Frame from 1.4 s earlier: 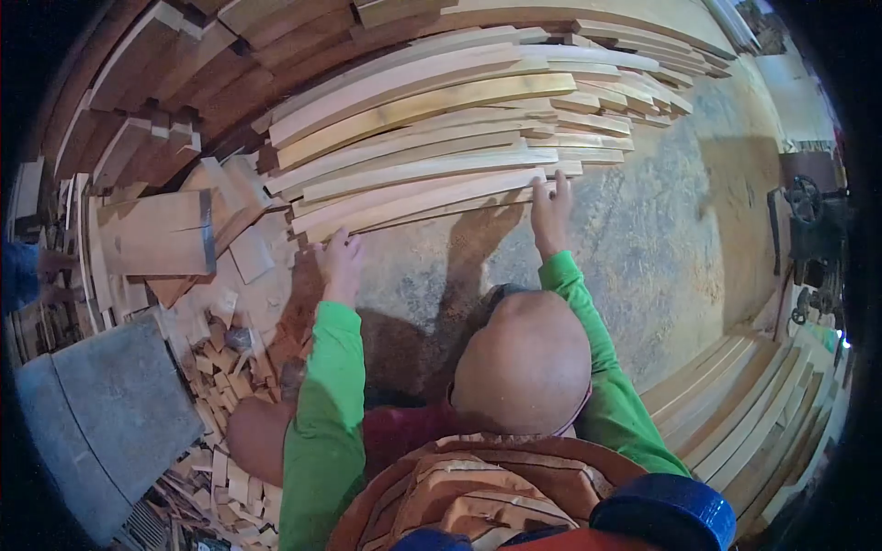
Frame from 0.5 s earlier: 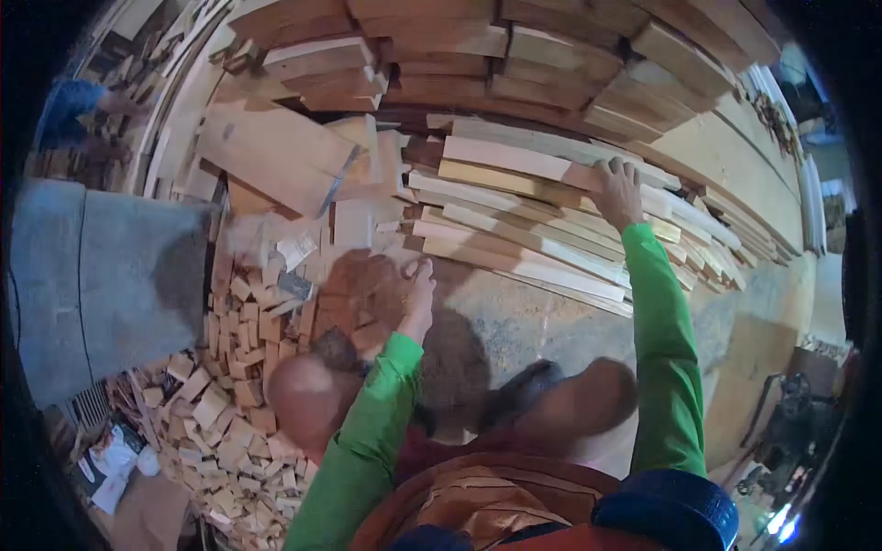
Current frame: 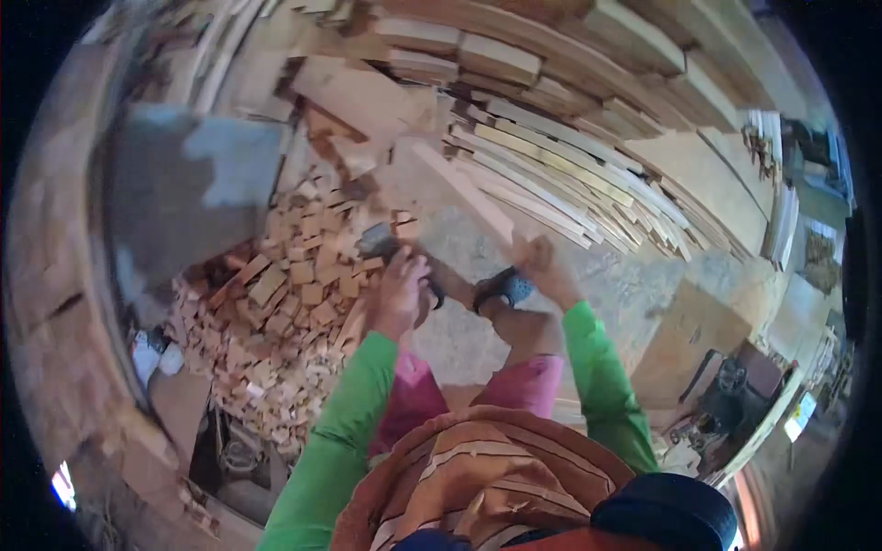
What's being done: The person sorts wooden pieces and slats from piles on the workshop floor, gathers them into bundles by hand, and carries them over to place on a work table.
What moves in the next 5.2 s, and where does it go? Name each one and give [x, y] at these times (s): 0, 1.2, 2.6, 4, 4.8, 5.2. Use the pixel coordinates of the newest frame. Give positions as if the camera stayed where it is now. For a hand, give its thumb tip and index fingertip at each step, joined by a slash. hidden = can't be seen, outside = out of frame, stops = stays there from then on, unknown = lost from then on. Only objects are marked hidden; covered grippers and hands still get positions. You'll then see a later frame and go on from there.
pinkish wooden plank: [466, 193] [233, 507] [176, 468] [152, 476] [90, 427] [81, 414]
left hand: [419, 263]/[415, 247] [174, 510]/[167, 488] [138, 426]/[129, 417] [164, 510]/[137, 489] [179, 493]/[169, 482] [156, 480]/[144, 471]
right hand: [524, 255]/[534, 246] outside [253, 535]/[223, 501] outside/[209, 519] [129, 473]/[123, 457] [120, 449]/[116, 434]

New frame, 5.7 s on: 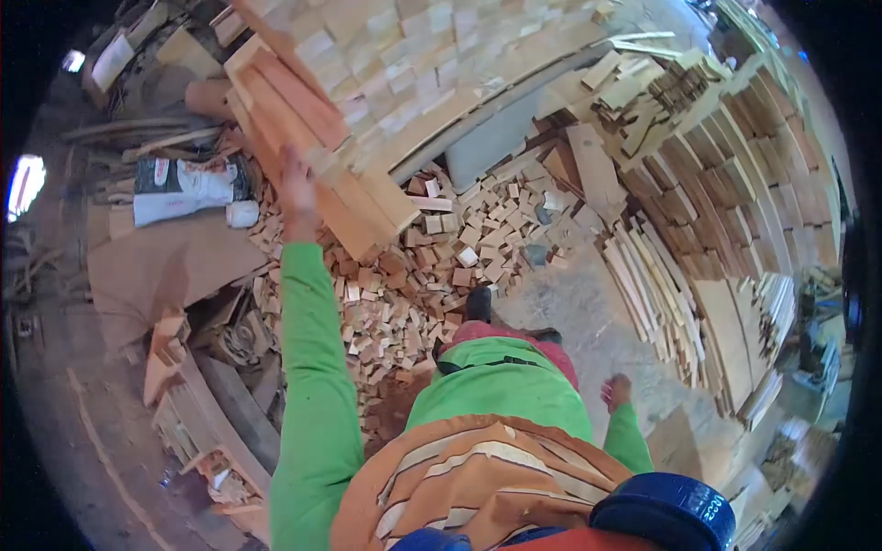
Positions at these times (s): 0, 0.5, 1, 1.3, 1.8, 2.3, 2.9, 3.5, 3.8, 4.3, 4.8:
left hand: [295, 150]/[302, 144] [329, 224]/[326, 219] [356, 225]/[333, 215] [366, 228]/[341, 221] [358, 243]/[337, 230] [388, 282]/[404, 279] [597, 429]/[598, 411] [690, 406]/[692, 391] [735, 373]/[731, 365] [745, 382]/[742, 380] [732, 450]/[730, 447]
right hand: [572, 362]/[574, 356] [564, 385]/[567, 379] [419, 185]/[421, 174] [384, 209]/[382, 187] [385, 223]/[380, 197] [528, 317]/[531, 304] [568, 451]/[563, 450] [634, 438]/[628, 435] [671, 444]/[667, 440] [628, 449]/[623, 447] [633, 475]/[628, 469]

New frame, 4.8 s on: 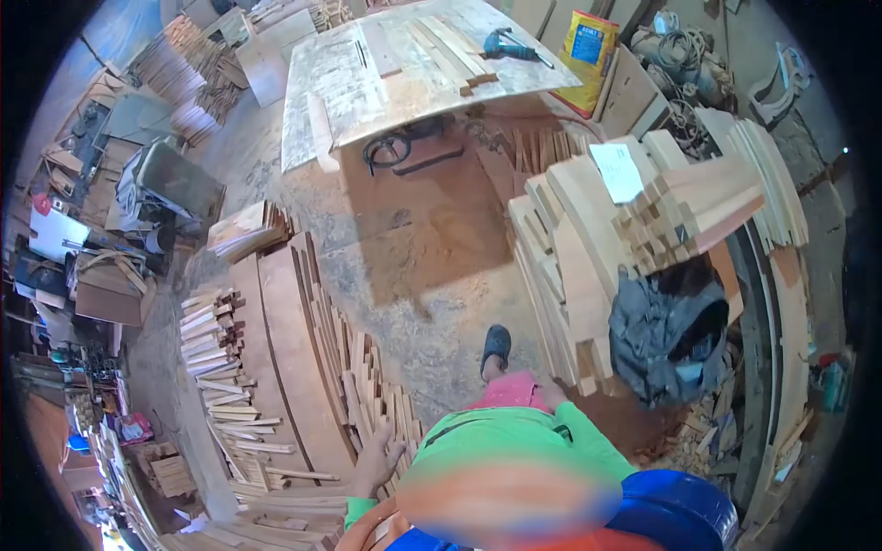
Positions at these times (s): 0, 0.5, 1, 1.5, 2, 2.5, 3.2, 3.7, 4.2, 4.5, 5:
shaped wooden stick with rounded end: [320, 131] [320, 131] [320, 131] [329, 88] [538, 67] [628, 164] [634, 194] stops
left hand: [399, 450]/[389, 429] [376, 322]/[367, 308] [320, 178]/[326, 182] [336, 120]/[342, 118] [421, 103]/[431, 81] [424, 105]/[426, 90] [441, 117]/[430, 106] [454, 73]/[442, 64] [449, 64]/[440, 55] [446, 61]/[437, 52] [444, 53]/[428, 53]
right hand: [535, 391]/[533, 390] [540, 316]/[537, 314] [525, 288]/[529, 288] [439, 142]/[447, 141] [496, 88]/[510, 89] [583, 165]/[605, 170] [517, 84]/[526, 74] [473, 67]/[486, 63] [468, 69]/[478, 62] [469, 64]/[479, 56] [460, 43]/[474, 46]

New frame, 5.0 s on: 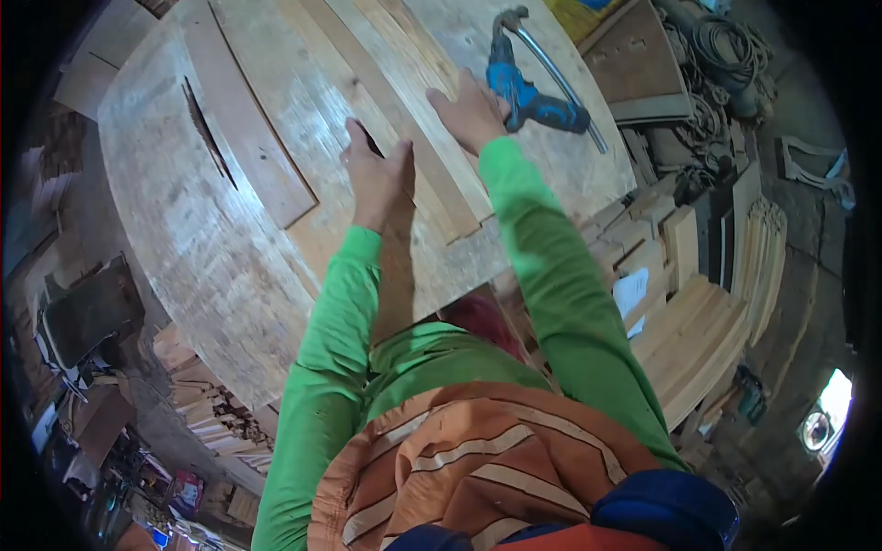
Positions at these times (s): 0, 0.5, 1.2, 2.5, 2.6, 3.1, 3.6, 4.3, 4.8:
bundle of flat wooden slats: [407, 96] [427, 150] [463, 229] [485, 190] stops
left hand: [404, 145]/[357, 123] [426, 214]/[384, 188] [471, 308]/[445, 286] [282, 345]/[262, 340] [355, 341]/[328, 323] [287, 412]/[259, 410] [228, 349]/[201, 347] [148, 258]/[131, 248] [210, 335]/[197, 295]
right hand: [435, 94]/[461, 81] [476, 176]/[487, 143] [522, 284]/[532, 249] [570, 347]/[583, 331] [570, 346]/[584, 329] [565, 384]/[570, 371] [495, 439]/[497, 434] [422, 469]/[423, 465] [398, 458]/[405, 450]

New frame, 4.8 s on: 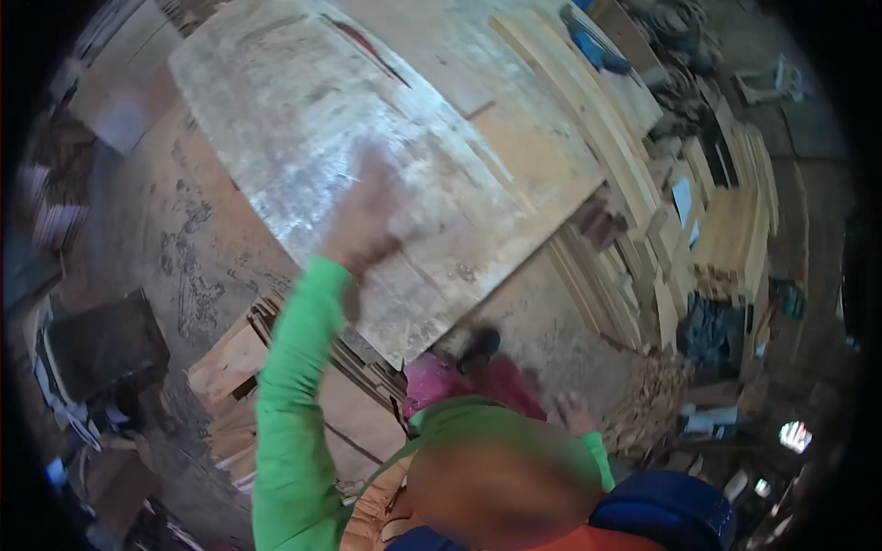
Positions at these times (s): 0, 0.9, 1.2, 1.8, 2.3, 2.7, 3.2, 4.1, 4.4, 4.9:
left hand: [402, 203]/[383, 158] [409, 266]/[365, 251] [589, 283]/[579, 255] [668, 304]/[679, 305] [579, 361]/[583, 328] [299, 406]/[289, 392] [158, 425]/[161, 412] unknown
right hand: [562, 402]/[562, 396] [558, 400]/[554, 394] [633, 373]/[634, 356] [608, 354]/[601, 343] [674, 365]/[647, 346] [509, 311]/[493, 298] [74, 323]/[76, 274] unknown

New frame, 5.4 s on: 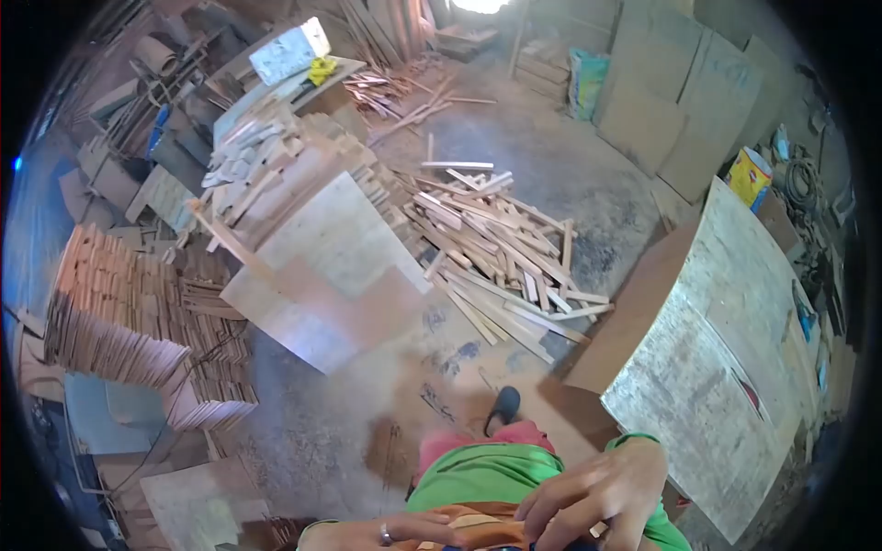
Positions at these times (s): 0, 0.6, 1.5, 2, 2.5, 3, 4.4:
bunch of pale narrow wooden sticks: [503, 310] [503, 310] [503, 310] [503, 310] [503, 310] [493, 310] [479, 313]
left hand: outside/[450, 534] [441, 320]/[445, 294] [413, 310]/[411, 313] [432, 338]/[437, 337] [473, 321]/[470, 321] [482, 327]/[480, 329] [468, 320]/[480, 327]
right hand: outside [547, 336]/[546, 322] [452, 373]/[452, 378] [469, 381]/[470, 385] [546, 331]/[552, 323] [530, 320]/[532, 313] [494, 299]/[501, 307]

